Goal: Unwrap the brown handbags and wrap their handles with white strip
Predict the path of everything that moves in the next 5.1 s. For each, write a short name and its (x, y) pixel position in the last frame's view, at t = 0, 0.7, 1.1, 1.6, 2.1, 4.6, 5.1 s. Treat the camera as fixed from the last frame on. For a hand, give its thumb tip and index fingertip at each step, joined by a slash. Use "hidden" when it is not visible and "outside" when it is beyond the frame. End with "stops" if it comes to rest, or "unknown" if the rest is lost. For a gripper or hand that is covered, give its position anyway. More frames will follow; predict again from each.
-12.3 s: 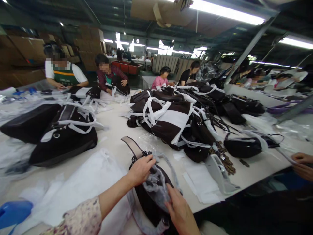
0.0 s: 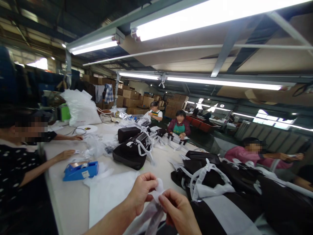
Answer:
dark brown handbag with white-wrapped handles: (159, 228) (154, 231) (154, 233) (157, 232) (159, 233) outside (159, 222)
left hand: (160, 184)/(155, 183) (157, 184)/(152, 187) (158, 183)/(153, 188) (152, 188)/(157, 194) (154, 187)/(157, 194) (169, 209)/(159, 222) (177, 213)/(170, 229)
right hand: (159, 194)/(164, 206) (156, 188)/(161, 201) (155, 185)/(161, 200) (161, 181)/(160, 188) (160, 177)/(161, 185) outside/(176, 234) outside

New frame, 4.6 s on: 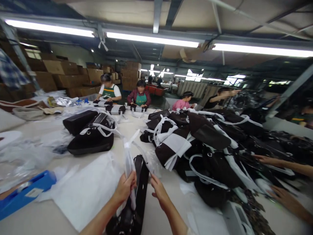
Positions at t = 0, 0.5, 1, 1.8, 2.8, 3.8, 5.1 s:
dark brown handbag with white-wrapped handles: (134, 197) (138, 175) (139, 175) (139, 175) (139, 175) (140, 177) (142, 179)
small white wrapping strip: hidden hidden (195, 218) (188, 189) (157, 224) (170, 213) (188, 219)
left hand: (138, 167)/(133, 179) (144, 165)/(142, 177) (129, 182)/(125, 177) (132, 212)/(132, 214) (139, 204)/(137, 212) (148, 199)/(147, 198) (156, 206)/(154, 207)
right hand: (151, 180)/(150, 174) (147, 199)/(151, 180) (197, 207)/(191, 203) (191, 184)/(189, 186) (154, 215)/(157, 223) (170, 206)/(165, 202) (188, 229)/(184, 211)

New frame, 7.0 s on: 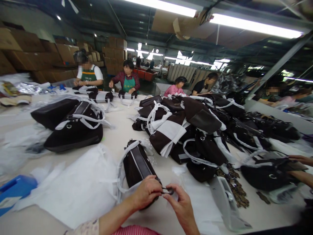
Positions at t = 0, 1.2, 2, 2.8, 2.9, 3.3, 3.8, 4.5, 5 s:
small white wrapping strip: (168, 191) (171, 201) (180, 215) (177, 207) (175, 206) (177, 205) (177, 205) (169, 203) (164, 198)
left hand: (163, 194)/(163, 197) (167, 197)/(168, 201) (168, 207)/(172, 211) (166, 201)/(170, 206) (165, 200)/(168, 205) (165, 199)/(167, 204) (164, 199)/(166, 206) (165, 202)/(166, 206) (157, 199)/(167, 195)
right hand: (164, 193)/(166, 189) (166, 196)/(165, 197) (184, 222)/(186, 192) (177, 206)/(174, 207) (177, 208)/(175, 207) (180, 208)/(176, 205) (181, 209)/(178, 204) (174, 205)/(168, 203) (168, 199)/(165, 195)

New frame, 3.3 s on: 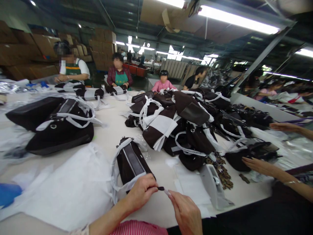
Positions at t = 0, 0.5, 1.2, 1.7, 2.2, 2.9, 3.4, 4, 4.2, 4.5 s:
dark brown handbag with white-wrapped handles: (134, 166) (134, 167) (133, 167) (133, 167) (133, 170) (132, 170) (132, 171) (133, 169) (133, 172) (130, 177)
small white wrapping strip: (168, 194) (169, 194) (161, 194) (156, 189) (159, 193) (155, 185) (162, 197) (159, 199) (159, 203) (149, 213)
left hand: (157, 190)/(159, 194) (156, 190)/(158, 196) (157, 193)/(158, 196) (150, 191)/(159, 186) (150, 193)/(156, 188) (149, 190)/(157, 187) (153, 190)/(156, 191) (146, 196)/(148, 202) (149, 194)/(157, 211) (143, 199)/(148, 206)
right hand: (171, 197)/(168, 194) (171, 198)/(169, 193) (165, 194)/(160, 193) (161, 190)/(157, 186) (161, 193)/(160, 193) (155, 188)/(153, 180) (154, 183)/(156, 176) (149, 194)/(153, 200) (146, 197)/(151, 206) (142, 215)/(147, 221)

